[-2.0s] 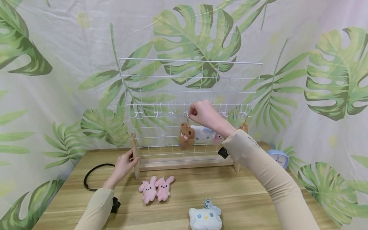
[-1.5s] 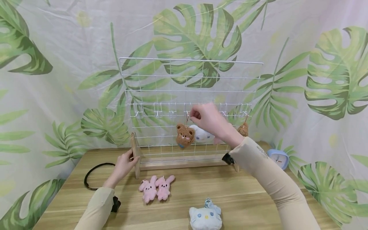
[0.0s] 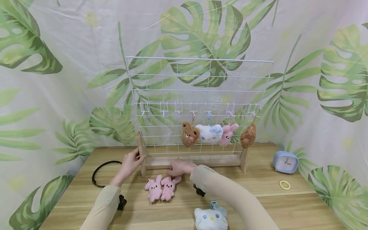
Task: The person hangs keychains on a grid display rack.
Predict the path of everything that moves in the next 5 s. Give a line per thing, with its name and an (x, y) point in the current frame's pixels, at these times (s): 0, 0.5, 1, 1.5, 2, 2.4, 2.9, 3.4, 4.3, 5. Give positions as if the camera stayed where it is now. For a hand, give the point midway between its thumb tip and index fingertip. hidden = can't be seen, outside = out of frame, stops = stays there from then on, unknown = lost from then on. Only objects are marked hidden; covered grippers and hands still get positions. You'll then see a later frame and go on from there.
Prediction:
pink bunny plush keychain: (168, 188) (170, 188) (173, 180) (176, 170) (175, 153) (179, 135) stops
right hand: (165, 173) (165, 173) (167, 167) (168, 152) (169, 128) (172, 113) (174, 111) (174, 112) (157, 169) (151, 174)

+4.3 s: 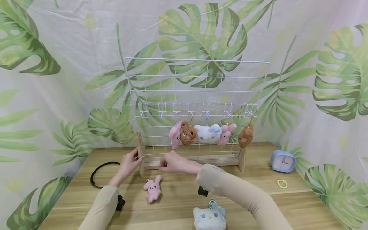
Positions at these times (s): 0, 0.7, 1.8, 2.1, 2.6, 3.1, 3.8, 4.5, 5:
pink bunny plush keychain: (153, 189) (153, 190) (153, 191) (157, 187) (164, 168) (165, 144) (162, 132) stops
right hand: (156, 169) (150, 174) (153, 171) (157, 166) (157, 151) (155, 124) (156, 111) (160, 114) (180, 145)

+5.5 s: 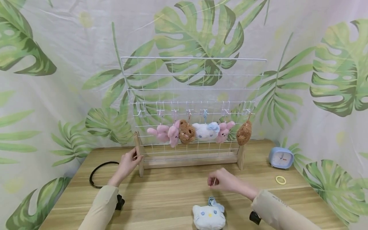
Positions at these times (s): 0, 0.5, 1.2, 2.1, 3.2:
white Hello Kitty plush keychain: (209, 217) (209, 216) (209, 216) (191, 173) (135, 135)
right hand: (203, 185) (207, 193) (206, 192) (185, 151) (130, 112)

